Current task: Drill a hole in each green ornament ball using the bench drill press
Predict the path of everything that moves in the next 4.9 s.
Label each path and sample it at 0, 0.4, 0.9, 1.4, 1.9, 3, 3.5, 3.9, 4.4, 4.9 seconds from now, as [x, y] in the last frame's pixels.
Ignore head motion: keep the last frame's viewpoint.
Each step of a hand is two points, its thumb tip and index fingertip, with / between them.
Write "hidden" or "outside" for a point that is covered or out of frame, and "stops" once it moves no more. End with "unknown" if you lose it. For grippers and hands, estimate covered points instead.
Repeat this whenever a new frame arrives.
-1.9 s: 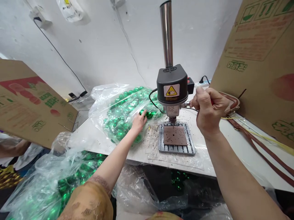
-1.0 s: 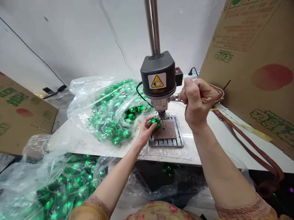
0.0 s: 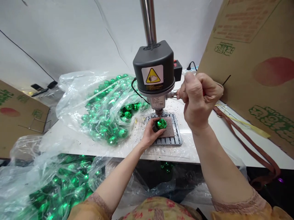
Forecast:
shiny green ornament ball: hidden hidden hidden hidden hidden hidden [140, 115] [154, 120] [159, 123] [161, 125]
left hand: [165, 129]/[160, 119] [165, 129]/[160, 120] [165, 129]/[160, 119] [165, 129]/[160, 119] [165, 130]/[160, 120] [131, 115]/[134, 112] [140, 113]/[139, 109] [155, 120]/[153, 115] [162, 125]/[158, 118] [165, 127]/[160, 118]
right hand: [187, 74]/[191, 99] [187, 85]/[194, 107] [184, 91]/[194, 113] [183, 101]/[194, 117] [183, 102]/[193, 119] [187, 69]/[189, 93] [188, 69]/[192, 94] [187, 69]/[192, 95] [187, 68]/[192, 94] [187, 76]/[193, 100]

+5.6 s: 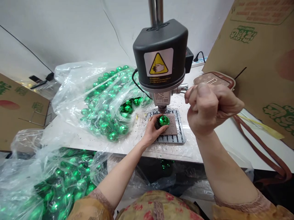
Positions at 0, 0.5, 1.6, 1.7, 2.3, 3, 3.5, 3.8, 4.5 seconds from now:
shiny green ornament ball: [164, 121] [164, 121] [168, 166] [167, 168] hidden hidden hidden hidden hidden
shiny green ornament ball: hidden hidden hidden hidden [131, 105] [155, 117] [161, 119] [162, 121] [164, 121]
left hand: [168, 125]/[163, 115] [167, 125]/[163, 115] [174, 181]/[171, 170] [172, 180]/[170, 167] [134, 108]/[133, 103] [157, 118]/[153, 111] [165, 124]/[159, 113] [167, 125]/[161, 116] [168, 124]/[162, 116]
right hand: [201, 85]/[204, 110] [195, 97]/[205, 117] [204, 59]/[207, 94] [204, 61]/[207, 95] [204, 66]/[208, 98] [205, 64]/[205, 97] [206, 64]/[206, 98] [205, 64]/[207, 99] [202, 35]/[207, 79]

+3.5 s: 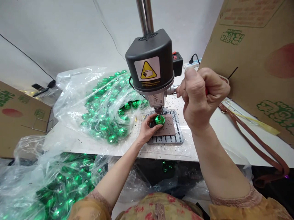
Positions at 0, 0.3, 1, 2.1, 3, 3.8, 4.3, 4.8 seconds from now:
shiny green ornament ball: hidden hidden hidden hidden hidden hidden [134, 106] [153, 120]
left hand: [163, 125]/[157, 115] [165, 125]/[159, 117] [166, 125]/[160, 117] [166, 126]/[160, 118] [164, 125]/[158, 118] [137, 117]/[140, 113] [138, 108]/[137, 101] [153, 120]/[151, 114]
right hand: [187, 70]/[193, 98] [186, 70]/[194, 99] [181, 45]/[192, 81] [183, 95]/[195, 115] [183, 57]/[192, 88] [184, 59]/[190, 91] [185, 60]/[192, 92] [187, 59]/[192, 92]

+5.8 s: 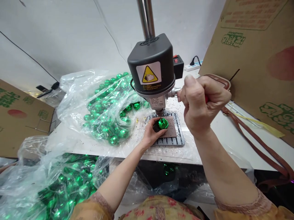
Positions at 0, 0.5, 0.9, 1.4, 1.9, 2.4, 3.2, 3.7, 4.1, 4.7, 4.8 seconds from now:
shiny green ornament ball: [163, 124] [163, 124] [163, 124] [163, 124] [174, 170] hidden hidden hidden hidden hidden hidden
shiny green ornament ball: hidden hidden hidden hidden hidden hidden [138, 110] [154, 123] [159, 123] [163, 124] [163, 124]
left hand: [166, 129]/[161, 118] [167, 129]/[161, 119] [167, 129]/[161, 119] [167, 129]/[161, 119] [174, 176]/[176, 168] [143, 128]/[148, 126] [137, 104]/[139, 104] [157, 124]/[153, 117] [163, 126]/[158, 117] [168, 128]/[161, 118] [168, 128]/[161, 118]
right hand: [187, 76]/[193, 103] [186, 91]/[195, 113] [185, 100]/[196, 118] [185, 97]/[194, 118] [183, 58]/[197, 90] [187, 61]/[196, 92] [189, 63]/[195, 94] [188, 63]/[193, 94] [187, 62]/[195, 95] [186, 69]/[196, 98] [186, 75]/[195, 103]

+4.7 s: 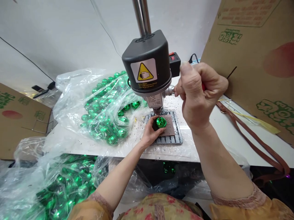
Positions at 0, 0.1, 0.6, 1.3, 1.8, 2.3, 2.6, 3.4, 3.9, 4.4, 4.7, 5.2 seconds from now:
shiny green ornament ball: [161, 123] [161, 123] [161, 123] [161, 123] [161, 123] [168, 170] hidden hidden hidden hidden hidden hidden
shiny green ornament ball: hidden hidden hidden hidden hidden hidden hidden [131, 109] [150, 123] [157, 122] [161, 123] [161, 122]
left hand: [166, 127]/[159, 117] [166, 127]/[159, 117] [167, 128]/[160, 117] [166, 128]/[160, 117] [166, 127]/[158, 117] [172, 186]/[178, 179] [140, 124]/[144, 119] [130, 105]/[131, 103] [150, 120]/[150, 116] [159, 122]/[156, 116] [165, 125]/[161, 116] [165, 125]/[160, 116]
right hand: [182, 67]/[192, 97] [182, 73]/[192, 101] [184, 87]/[191, 110] [180, 101]/[196, 117] [181, 76]/[190, 104] [182, 65]/[191, 95] [182, 67]/[191, 97] [184, 70]/[184, 96] [182, 69]/[190, 98] [181, 68]/[191, 100] [181, 67]/[191, 99] [183, 82]/[191, 107]

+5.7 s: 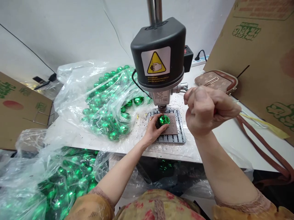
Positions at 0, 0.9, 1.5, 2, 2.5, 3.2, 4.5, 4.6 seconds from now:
shiny green ornament ball: hidden hidden hidden hidden [137, 104] [159, 118] [164, 121] [164, 121]
left hand: [168, 123]/[164, 114] [167, 123]/[160, 116] [170, 177]/[168, 161] [139, 104]/[142, 99] [140, 105]/[136, 100] [161, 121]/[157, 112] [169, 125]/[162, 116] [169, 125]/[162, 116]
right hand: [197, 90]/[203, 113] [202, 63]/[206, 98] [205, 54]/[206, 90] [204, 57]/[205, 93] [204, 59]/[204, 96] [205, 59]/[205, 95] [200, 84]/[204, 110] [200, 86]/[204, 111]

